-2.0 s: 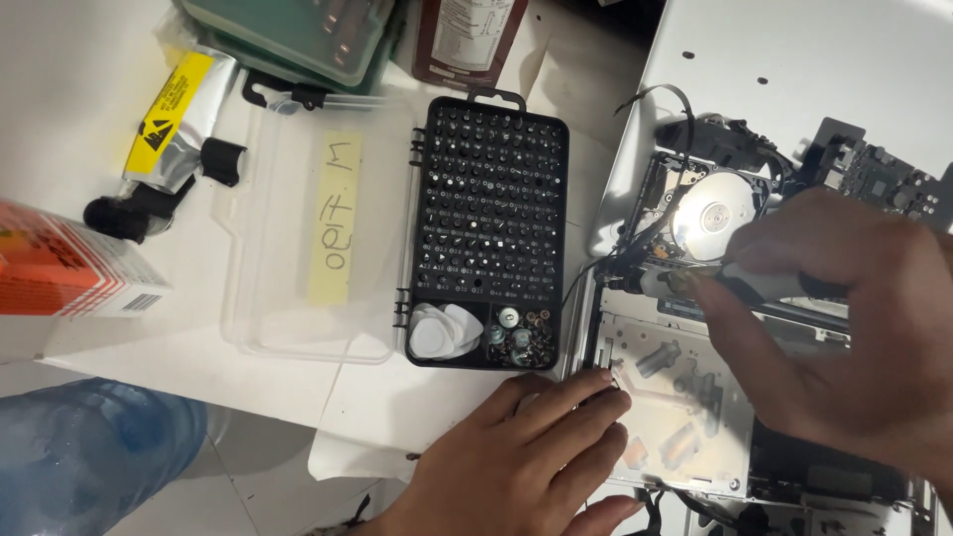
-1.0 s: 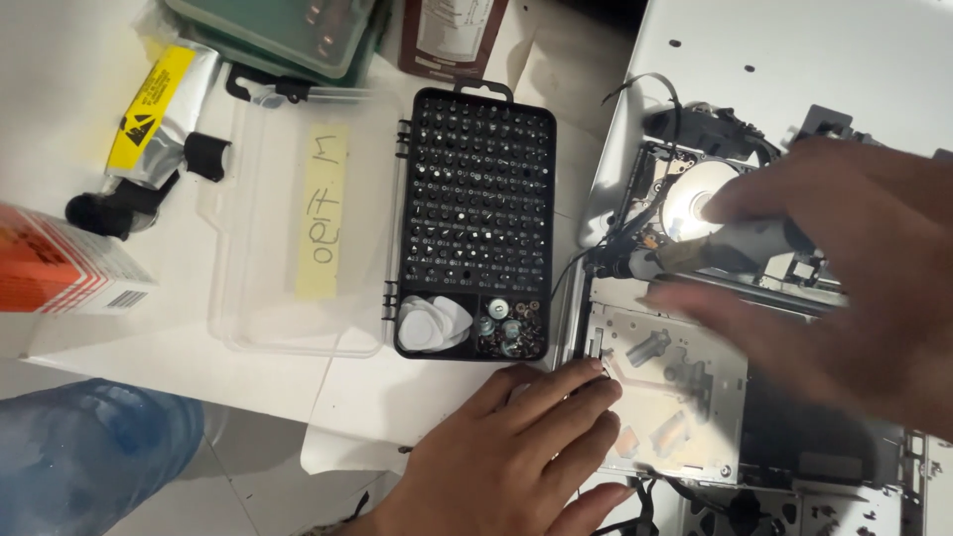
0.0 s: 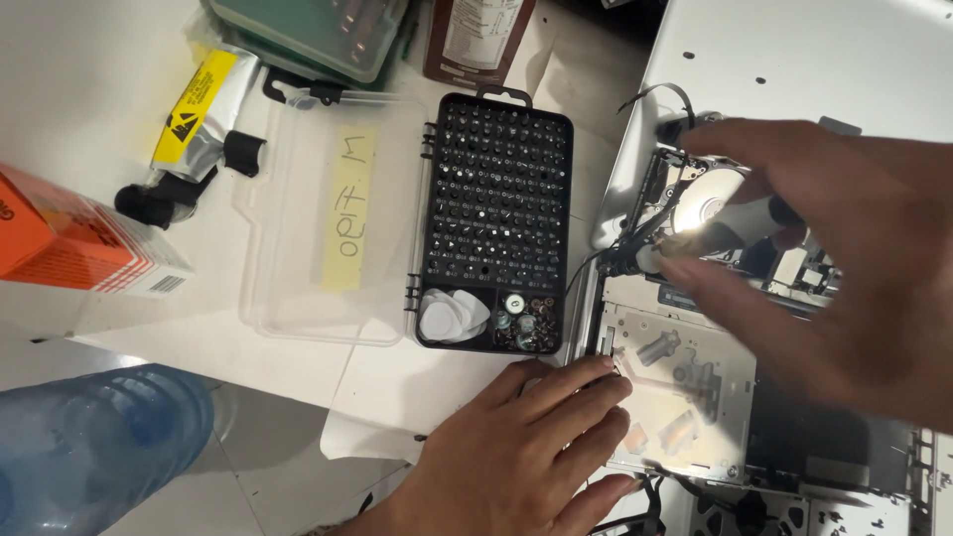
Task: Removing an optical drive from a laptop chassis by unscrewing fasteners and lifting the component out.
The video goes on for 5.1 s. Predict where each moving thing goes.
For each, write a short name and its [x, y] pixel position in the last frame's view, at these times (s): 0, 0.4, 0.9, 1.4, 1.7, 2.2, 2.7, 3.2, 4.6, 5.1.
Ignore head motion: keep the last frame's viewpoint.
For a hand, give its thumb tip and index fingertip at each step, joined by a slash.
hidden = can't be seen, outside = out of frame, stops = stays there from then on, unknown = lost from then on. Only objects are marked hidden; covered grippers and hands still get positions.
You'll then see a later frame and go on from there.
white and black precision screwdriver: [715, 238] [720, 228] [719, 236] [716, 224] [715, 230] [718, 230] [718, 229] [722, 227] [734, 224] [733, 224]
right hand: [662, 267]/[682, 140] [678, 247]/[709, 144] [722, 257]/[716, 178] [666, 242]/[728, 162] [653, 261]/[719, 161] [729, 255]/[734, 151] [680, 208]/[749, 186] [719, 247]/[733, 183] [723, 231]/[749, 176] [723, 227]/[746, 177]

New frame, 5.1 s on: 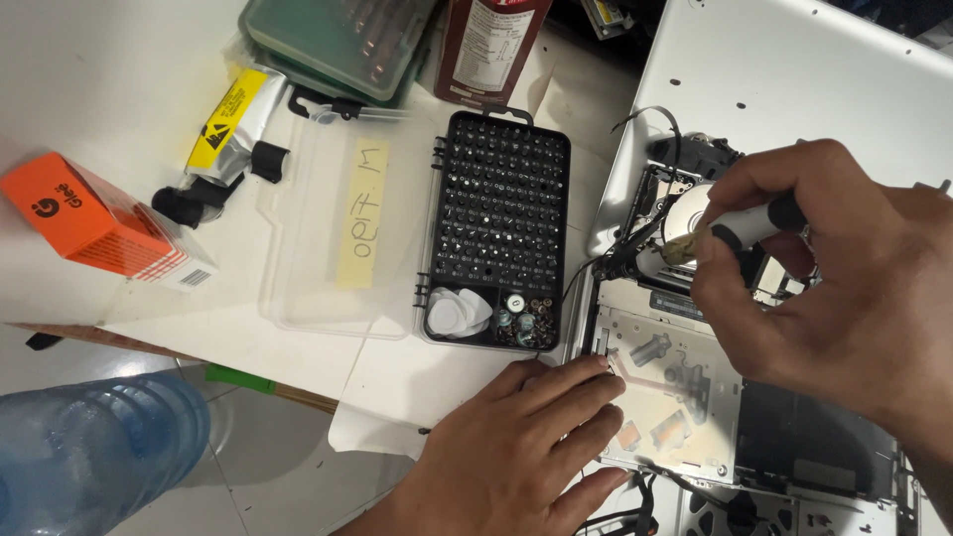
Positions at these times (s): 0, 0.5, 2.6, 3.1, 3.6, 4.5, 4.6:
white and black precision screwdriver: [715, 235] [713, 236] outside [774, 478] [809, 441] [810, 432] [819, 436]
left hand: [627, 470]/[611, 417] [625, 476]/[615, 422] [667, 481]/[631, 378] [690, 500]/[649, 391] [697, 520]/[673, 410] [682, 509]/[675, 416] [683, 512]/[676, 416]
right hand: [705, 238]/[725, 193] [701, 238]/[726, 196] [935, 363]/[948, 422] [737, 480]/[725, 390] [747, 431]/[728, 406] [735, 426]/[732, 410] [739, 428]/[735, 409]

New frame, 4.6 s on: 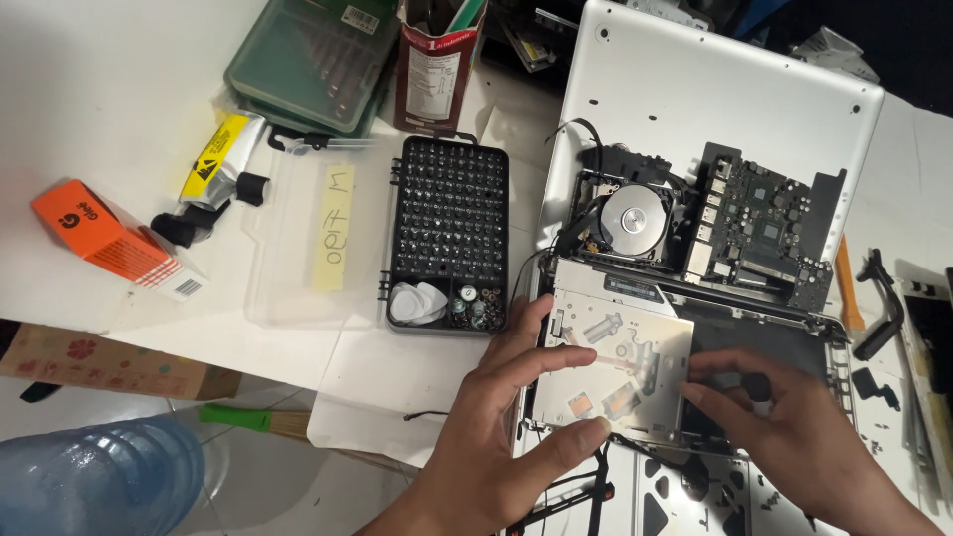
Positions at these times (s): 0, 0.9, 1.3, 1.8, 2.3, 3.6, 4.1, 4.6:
white and black precision screwdriver: [755, 390] [761, 388] [815, 381] [947, 440] outside outside outside outside
silver optical drive: [616, 357] [629, 368] [685, 367] [790, 439] [839, 504] [912, 508] [897, 487] [879, 470]
left hand: [599, 428]/[602, 360] [632, 443]/[627, 363] [603, 421]/[594, 347] [675, 339]/[675, 283] [756, 384]/[746, 352] [806, 388]/[798, 369] [784, 372]/[774, 363] [766, 357]/[755, 340]
right hand: [686, 392]/[683, 377] [695, 350]/[686, 359] [760, 334]/[749, 360] [871, 377]/[843, 375] [913, 446]/[891, 419] outside outside [941, 477]/outside

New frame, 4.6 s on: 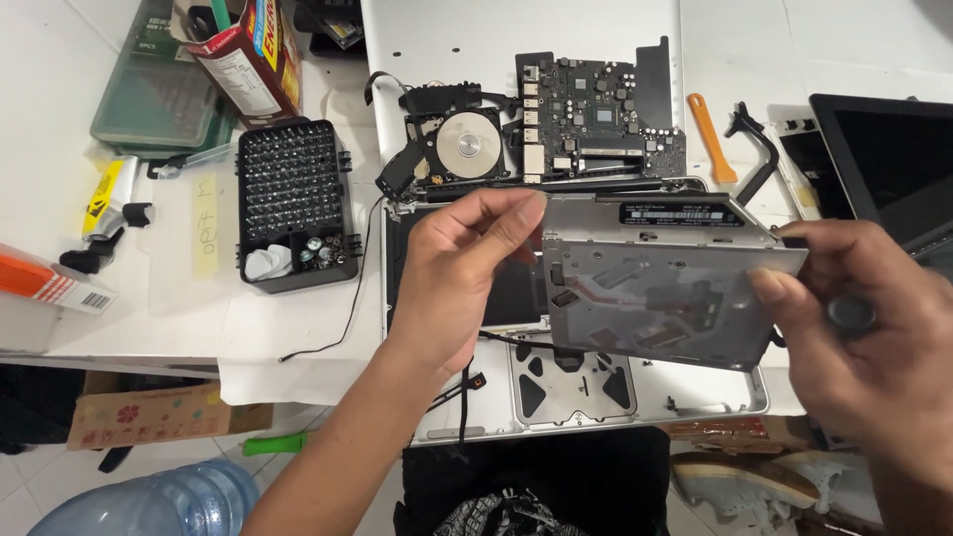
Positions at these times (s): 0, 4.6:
silver optical drive: [667, 280] [713, 83]
left hand: [534, 210]/[542, 202] [590, 120]/[593, 110]
right hand: [763, 278]/[789, 240] [837, 126]/[839, 110]

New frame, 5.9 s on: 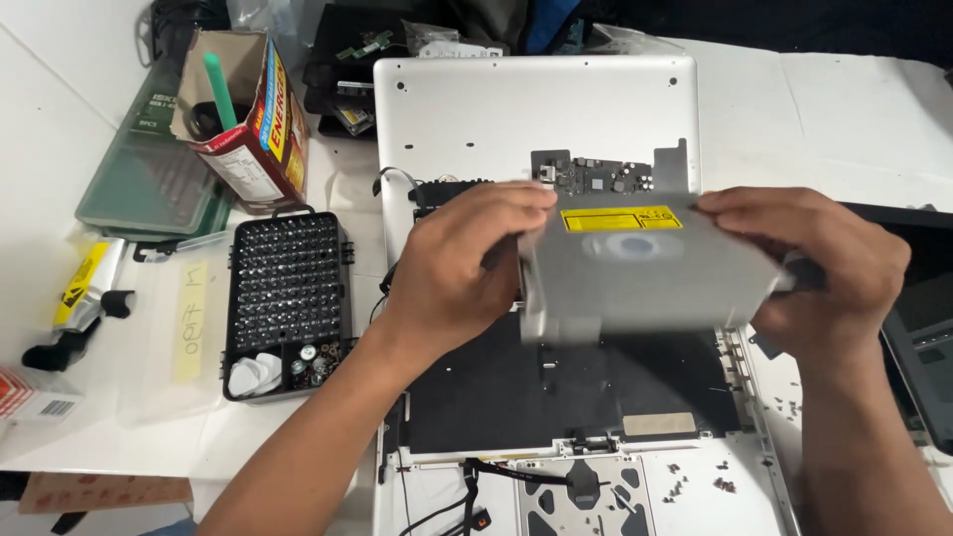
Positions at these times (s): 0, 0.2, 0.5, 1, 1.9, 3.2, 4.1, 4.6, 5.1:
white and black precision screwdriver: [801, 277] [801, 292] [804, 300] [798, 304] [818, 302] [788, 266] [770, 270] [802, 292] [777, 298]
silver optical drive: [643, 265] [638, 280] [639, 284] [638, 287] [660, 269] [617, 206] [607, 202] [639, 224] [682, 224]
left hand: [526, 234]/[543, 221] [534, 217]/[531, 225] [533, 218]/[533, 230] [532, 216]/[527, 234] [506, 221]/[536, 222] [528, 209]/[534, 218] [523, 201]/[534, 205] [543, 218]/[518, 242] unknown
right hand: [706, 259]/[726, 220] [722, 225]/[734, 237] [722, 230]/[743, 245] [727, 234]/[738, 250] [725, 270]/[753, 238] [682, 251]/[725, 211] [679, 257]/[718, 204] [717, 257]/[723, 251] [689, 249]/[694, 229]

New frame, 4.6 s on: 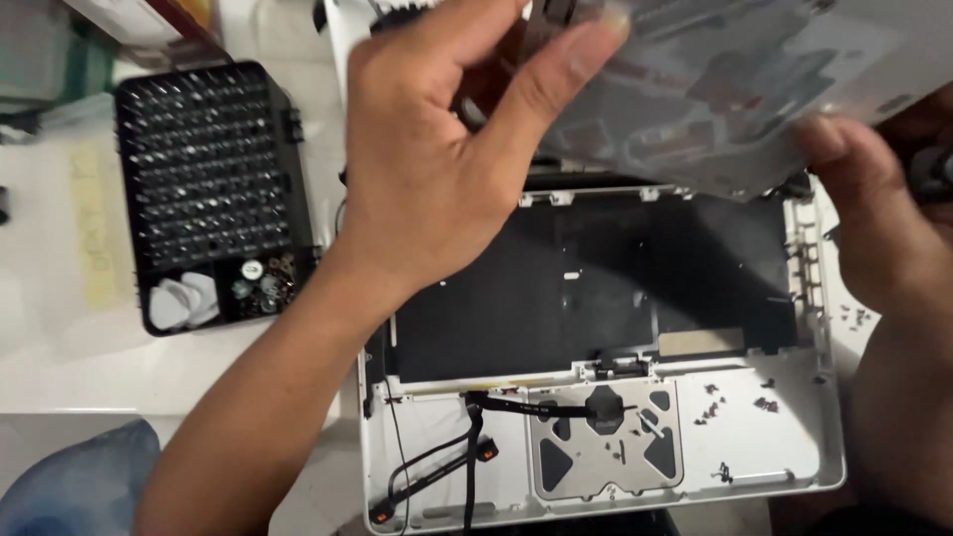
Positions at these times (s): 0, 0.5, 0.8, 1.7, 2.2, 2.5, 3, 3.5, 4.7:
white and black precision screwdriver: [932, 173] [911, 184] [894, 193] [921, 137] [915, 201] [831, 207] outside [882, 173] [869, 188]
silver optical drive: [730, 67] [779, 68] [715, 6] [684, 21] [753, 52] [653, 69] [634, 91] [635, 126] [634, 123]
right hand: [816, 121]/[819, 112] [782, 109]/[796, 76] [808, 115]/[848, 129] [765, 112]/[842, 5] [776, 150]/[833, 156] [773, 132]/[772, 144] [795, 109]/[831, 16] [754, 160]/[765, 133] [742, 151]/[778, 140]

